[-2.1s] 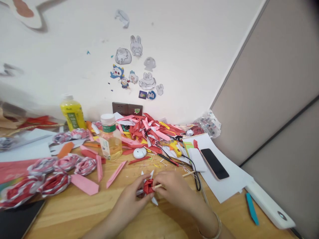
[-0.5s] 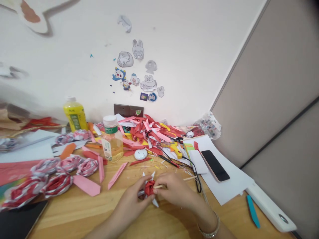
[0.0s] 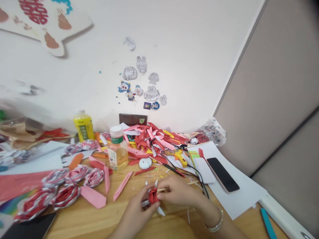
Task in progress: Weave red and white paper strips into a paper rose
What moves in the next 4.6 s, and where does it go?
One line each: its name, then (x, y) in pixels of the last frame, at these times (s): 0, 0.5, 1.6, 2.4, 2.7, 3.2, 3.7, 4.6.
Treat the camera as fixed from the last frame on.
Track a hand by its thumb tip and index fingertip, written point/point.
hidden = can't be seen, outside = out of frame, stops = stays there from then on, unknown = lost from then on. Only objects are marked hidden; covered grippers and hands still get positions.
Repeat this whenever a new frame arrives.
wooden stick: (163, 190) (176, 185) (177, 183) (177, 183) (178, 182) (178, 183) (177, 183) (178, 180)

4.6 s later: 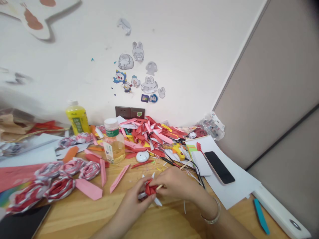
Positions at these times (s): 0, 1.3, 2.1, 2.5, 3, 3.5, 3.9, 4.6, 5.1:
red and white paper rose: (150, 188) (150, 173) (147, 183) (149, 181) (149, 180) (148, 179) (148, 179) (146, 182) (148, 183)
left hand: (155, 193)/(156, 181) (148, 186)/(138, 162) (153, 187)/(152, 173) (152, 184)/(153, 175) (150, 180)/(151, 176) (151, 183)/(151, 174) (152, 184)/(150, 171) (152, 185)/(152, 178) (153, 186)/(153, 179)
right hand: (158, 188)/(151, 191) (158, 173)/(155, 176) (154, 181)/(150, 184) (154, 183)/(154, 184) (154, 185)/(152, 187) (154, 182)/(153, 183) (154, 183)/(153, 184) (152, 182)/(154, 183) (155, 184)/(153, 186)

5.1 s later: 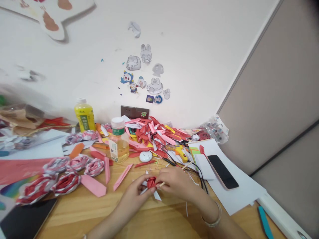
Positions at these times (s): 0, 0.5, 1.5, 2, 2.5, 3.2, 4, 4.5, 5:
wooden stick: (174, 175) (175, 173) (177, 171) (177, 173) (179, 175) (182, 176) stops

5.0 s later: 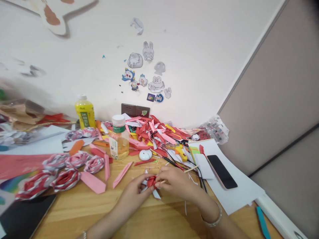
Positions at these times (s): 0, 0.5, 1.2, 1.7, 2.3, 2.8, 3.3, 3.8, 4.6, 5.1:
wooden stick: (181, 173) (174, 177) (176, 175) (179, 177) (181, 176) (180, 176) (181, 177) (183, 179) (180, 176) (179, 178)
left hand: (155, 185)/(157, 179) (156, 186)/(157, 180) (155, 185)/(157, 179) (156, 187)/(158, 180) (156, 187)/(158, 180) (156, 187)/(159, 179) (156, 187)/(157, 179) (156, 188)/(157, 179) (152, 183)/(153, 166) (153, 186)/(155, 171)
right hand: (158, 184)/(155, 186) (156, 184)/(157, 184) (157, 183)/(156, 185) (157, 185)/(157, 187) (159, 186)/(160, 190) (158, 185)/(158, 188) (160, 186)/(159, 190) (158, 188)/(157, 190) (158, 180)/(154, 180) (158, 183)/(155, 183)

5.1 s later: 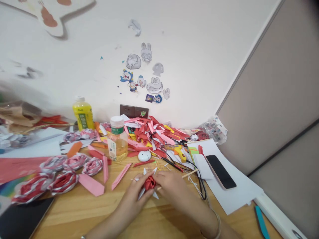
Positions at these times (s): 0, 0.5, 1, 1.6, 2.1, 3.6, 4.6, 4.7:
red and white paper rose: (150, 183) (153, 184) (154, 191) (155, 200) (152, 197) (152, 187) (156, 185) (154, 183)
wooden stick: (178, 179) (184, 174) (183, 174) (183, 175) (184, 176) (187, 177) hidden hidden
left hand: (153, 188)/(154, 172) (156, 190)/(158, 177) (155, 198)/(162, 187) (156, 202)/(162, 193) (153, 199)/(161, 190) (152, 192)/(155, 179) (151, 192)/(157, 182) (151, 190)/(154, 176)
right hand: (157, 184)/(154, 184) (160, 175)/(155, 176) (159, 180)/(156, 182) (160, 184)/(158, 187) (158, 186)/(158, 184) (162, 167)/(159, 166) (154, 171)/(156, 175) (155, 169)/(156, 173)

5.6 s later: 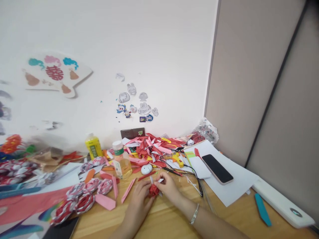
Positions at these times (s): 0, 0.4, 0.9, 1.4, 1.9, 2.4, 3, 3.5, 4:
red and white paper rose: (154, 190) (155, 192) (154, 189) (152, 189) (152, 192) (152, 192) (152, 193) (154, 200) (154, 200)
left hand: (155, 193)/(156, 185) (155, 195)/(158, 187) (155, 193)/(156, 186) (146, 184)/(149, 180) (149, 191)/(151, 185) (149, 189)/(151, 186) (149, 189)/(150, 189) (153, 187)/(150, 194) (154, 191)/(153, 192)
right hand: (155, 182)/(158, 181) (156, 183)/(158, 182) (156, 181)/(157, 178) (154, 183)/(151, 180) (153, 186)/(151, 185) (152, 186)/(151, 185) (151, 186)/(153, 187) (152, 191)/(155, 190) (153, 191)/(154, 191)

